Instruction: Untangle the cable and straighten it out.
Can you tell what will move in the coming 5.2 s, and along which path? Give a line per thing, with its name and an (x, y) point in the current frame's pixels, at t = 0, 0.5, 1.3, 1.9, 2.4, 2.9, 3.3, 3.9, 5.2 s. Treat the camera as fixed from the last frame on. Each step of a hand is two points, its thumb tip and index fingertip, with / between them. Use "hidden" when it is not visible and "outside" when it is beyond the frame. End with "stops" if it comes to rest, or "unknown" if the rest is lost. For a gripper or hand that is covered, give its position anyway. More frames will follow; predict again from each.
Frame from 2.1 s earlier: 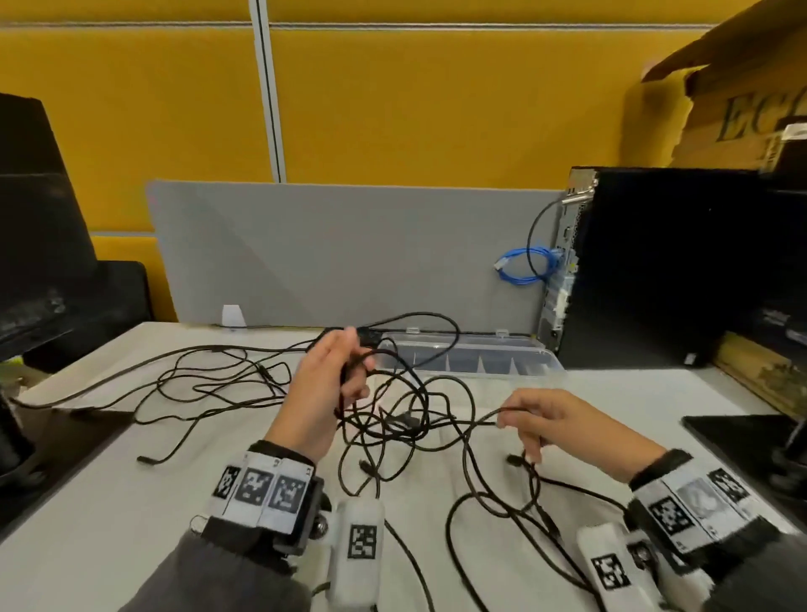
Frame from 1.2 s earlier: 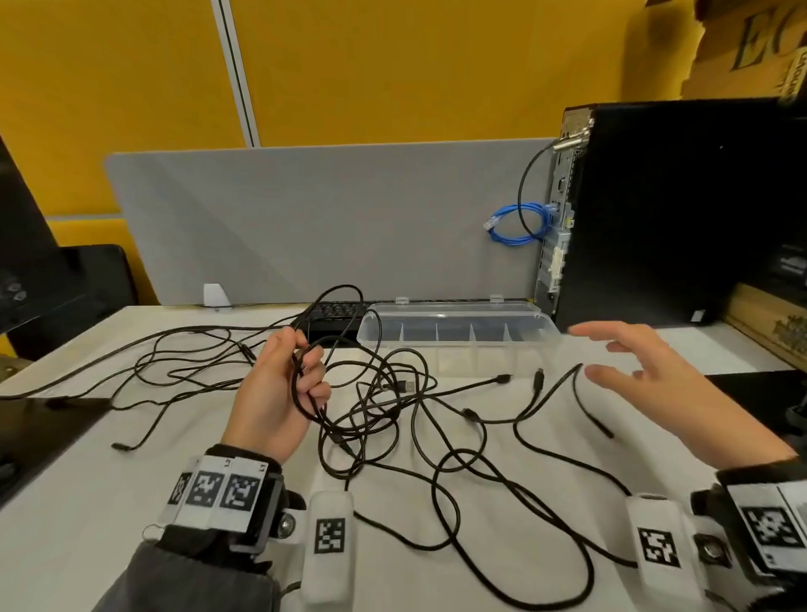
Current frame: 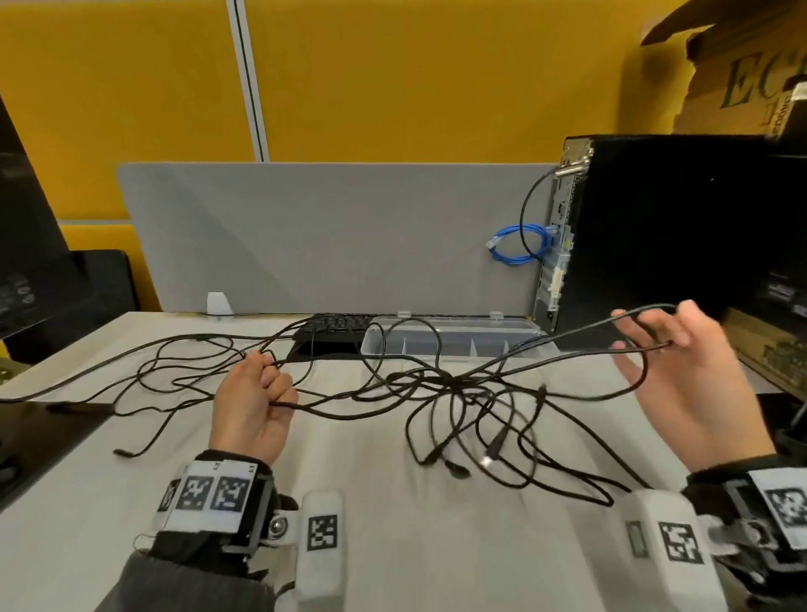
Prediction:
thick black cable: (448, 391) (490, 451) (499, 438) (474, 427) (514, 473) (488, 421) (472, 402) (457, 428) (422, 433)
left hand: (262, 353)/(262, 365) (430, 368)/(414, 316) (426, 385)/(413, 417) (318, 278)/(338, 308) (482, 425)/(481, 418) (437, 384)/(439, 378) (397, 365)/(418, 367) (394, 405)/(399, 413) (395, 384)/(394, 370)
right hand: (680, 299)/(682, 344) (594, 347)/(570, 364) (714, 312)/(715, 295) (649, 326)/(623, 351) (595, 364)/(590, 367) (580, 424)/(568, 394) (591, 356)/(577, 378) (650, 322)/(626, 320) (427, 419)/(438, 414)

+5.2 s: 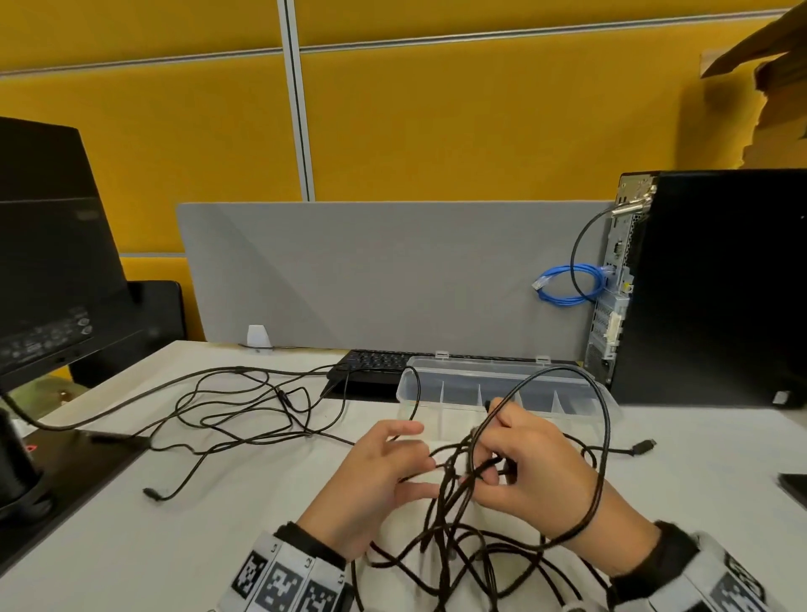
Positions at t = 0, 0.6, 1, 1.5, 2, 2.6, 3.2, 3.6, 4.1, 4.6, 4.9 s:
thick black cable: (464, 505) (465, 486) (447, 462) (453, 481) (456, 495) (394, 456) (433, 463) (428, 461) (404, 478) (430, 488) (443, 504)
black USB cable: hidden hidden hidden hidden hidden (576, 293) (508, 326) (462, 347) (653, 189) (485, 344) (521, 316)
left hand: (433, 442)/(432, 424) (442, 475)/(452, 423) (386, 427)/(403, 395) (425, 439)/(429, 414) (388, 401)/(412, 395) (297, 373)/(323, 367) (416, 345)/(449, 343) (411, 328)/(441, 314) (422, 437)/(431, 371) (454, 390)/(463, 340) (460, 482)/(466, 382)
right hand: (470, 492)/(484, 485) (459, 465)/(469, 463) (481, 422)/(485, 442) (434, 502)/(407, 498) (437, 392)/(450, 418) (783, 206)/(762, 210) (424, 389)/(433, 316) (447, 353)/(458, 368) (753, 141)/(777, 140) (450, 394)/(471, 391) (529, 260)/(528, 299)

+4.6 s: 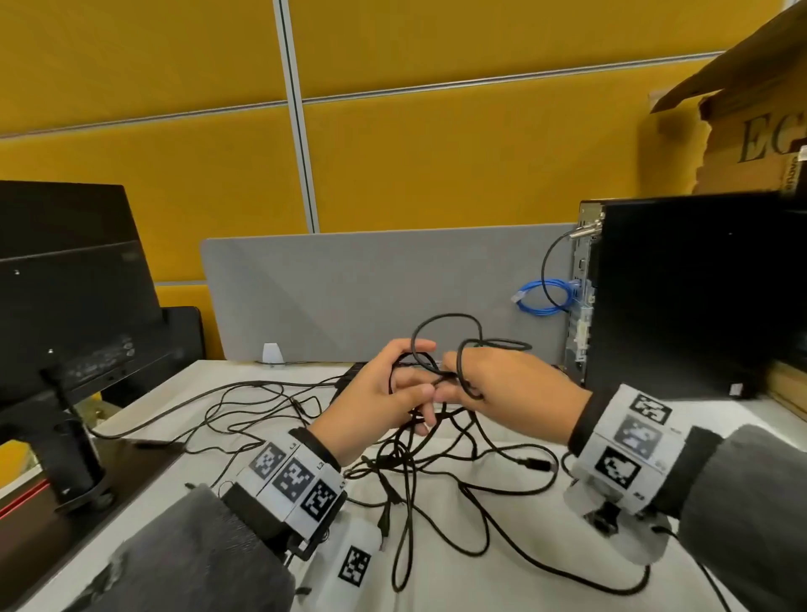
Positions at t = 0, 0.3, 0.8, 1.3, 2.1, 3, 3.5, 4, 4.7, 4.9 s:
thick black cable: (416, 461) (427, 474) (453, 455) (422, 459) (390, 455) (481, 407) (460, 386) (447, 386) (389, 394) (365, 396)
black USB cable: (464, 351) (490, 326) (595, 266) (368, 274) (300, 389) stops
thin black cable: hidden hidden hidden hidden hidden hidden (604, 347) (612, 357) (599, 371) (591, 387)
left hand: (433, 386)/(439, 347) (440, 456)/(444, 380) (448, 423)/(435, 431) (410, 461)/(422, 459) (367, 419)/(382, 410) (429, 361)/(447, 345) (367, 355)/(378, 365) (361, 365)/(373, 373) (314, 377)/(328, 381) (285, 381)/(298, 384)
right hand: (429, 389)/(447, 386) (477, 286)/(482, 314) (608, 214)/(594, 241) (344, 243)/(351, 264) (450, 397)/(449, 359) (529, 471)/(542, 495) (676, 316)/(654, 347) (679, 317)/(658, 344) (671, 333)/(660, 351) (671, 349)/(716, 370)

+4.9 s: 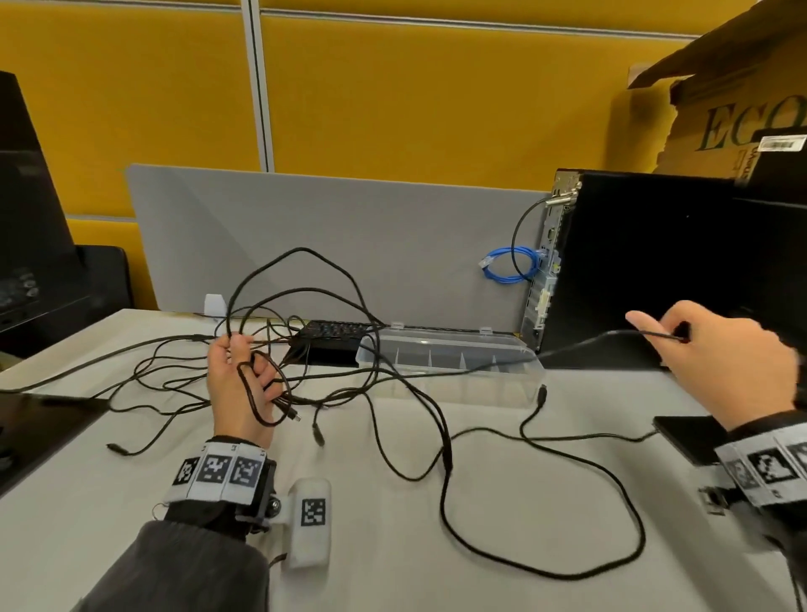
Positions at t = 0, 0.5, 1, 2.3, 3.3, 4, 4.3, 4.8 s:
thick black cable: (328, 353) (331, 367) (322, 365) (352, 363) (403, 398) (429, 429) (446, 418) (430, 425)
thin black cable: (567, 351) (444, 395) hidden (588, 410) (588, 410) (588, 410) (588, 410) (566, 376)
left hand: (236, 333)/(251, 338) (246, 339)/(261, 340) (265, 334)/(273, 341) (303, 341)/(307, 326) (399, 395)/(398, 390) (413, 456)/(440, 429) (428, 402)/(443, 380) (318, 348)/(338, 357)
right hand: (639, 319)/(674, 341) (461, 427)/(457, 400) (376, 411)/(385, 386) (424, 399)/(419, 412) (410, 431)/(410, 437) (412, 420)/(395, 377) (427, 399)/(415, 385) (457, 438)/(464, 448)

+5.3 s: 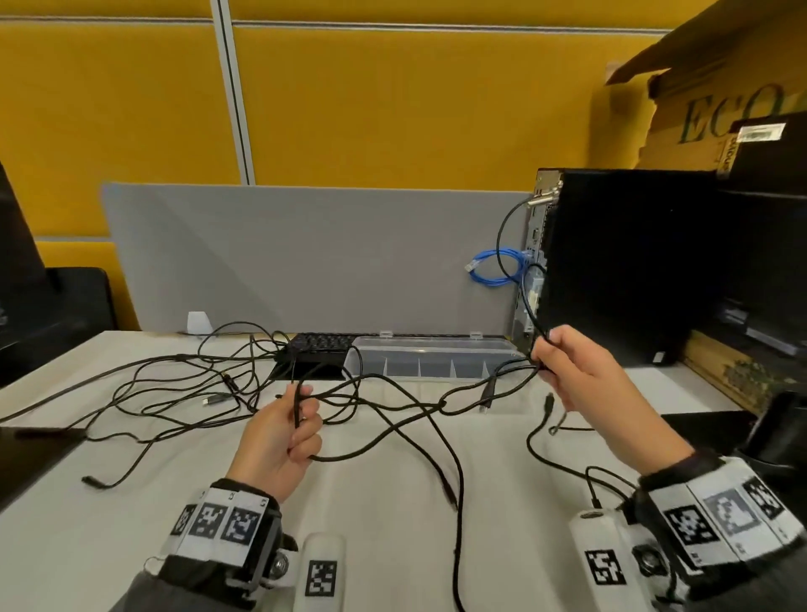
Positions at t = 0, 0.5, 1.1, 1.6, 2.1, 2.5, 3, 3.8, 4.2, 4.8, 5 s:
thick black cable: (391, 416) (393, 439) (442, 473) (442, 473) (442, 473) (462, 482) (416, 481) (402, 512) (311, 522) stops
thin black cable: (530, 360) (554, 382) (525, 270) (511, 223) (509, 249) (508, 286) (621, 409) (587, 289) (470, 176) (240, 334) (237, 429)
left hand: (296, 384)/(314, 390) (277, 395)/(284, 380) (359, 387)/(327, 336) (410, 319)/(426, 347) (434, 276)/(458, 293) (430, 423)/(443, 436) (411, 457)/(410, 410) (411, 533)/(414, 502) (444, 347)/(403, 253) (231, 322)/(226, 338) (181, 379)/(133, 340)
right hand: (532, 344)/(529, 360) (567, 384)/(562, 395) (619, 238)/(598, 262) (619, 206)/(601, 226) (426, 412)/(413, 414) (483, 314)/(479, 341) (578, 392)/(599, 416) (596, 294)/(598, 312) (477, 187)/(472, 209) (301, 409)/(295, 332) (370, 546)/(338, 497)

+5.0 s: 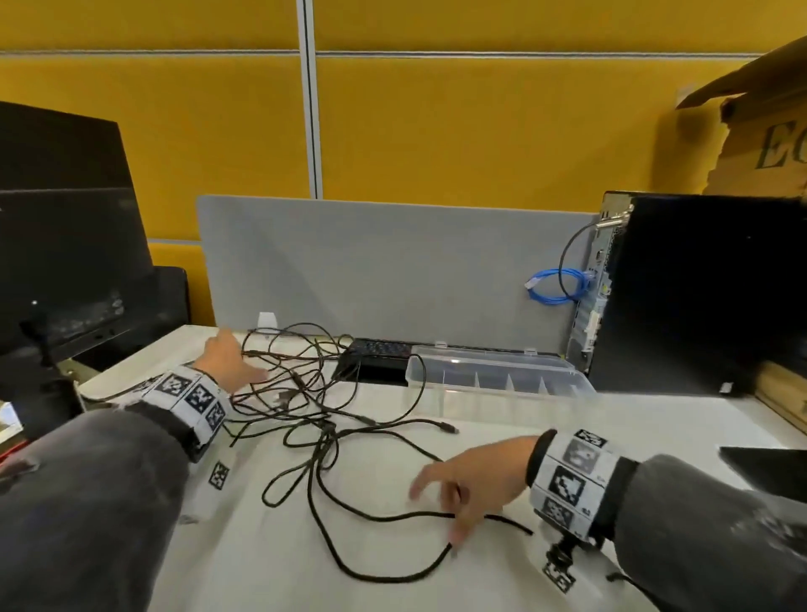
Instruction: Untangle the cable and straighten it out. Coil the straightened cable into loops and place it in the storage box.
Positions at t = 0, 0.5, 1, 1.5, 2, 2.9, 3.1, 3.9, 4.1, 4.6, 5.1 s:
thick black cable: (391, 517) (441, 492) (511, 472) (567, 355) (562, 346) (552, 346) (571, 332) (485, 402) (490, 398) (500, 397) (500, 404)
thin black cable: (309, 423) (323, 441) (284, 392) (316, 402) stops
left hand: (266, 372)/(226, 335) (327, 440)/(327, 441) (258, 365)/(246, 359) (540, 381)/(546, 389) (545, 344)/(542, 364) (486, 362)/(484, 391) (453, 361)/(457, 387) (474, 387)/(485, 413) (484, 395)/(498, 409) (457, 366)/(497, 367) (469, 414)/(487, 428)
right hand: (444, 542)/(408, 494) (498, 491)/(502, 497) (601, 480)/(602, 481) (624, 336)/(605, 352) (548, 379)/(539, 337) (619, 332)/(603, 328) (731, 329)/(755, 315) (471, 403)/(463, 382) (489, 388)/(486, 417) (485, 408)/(473, 417) (501, 394)/(502, 409)

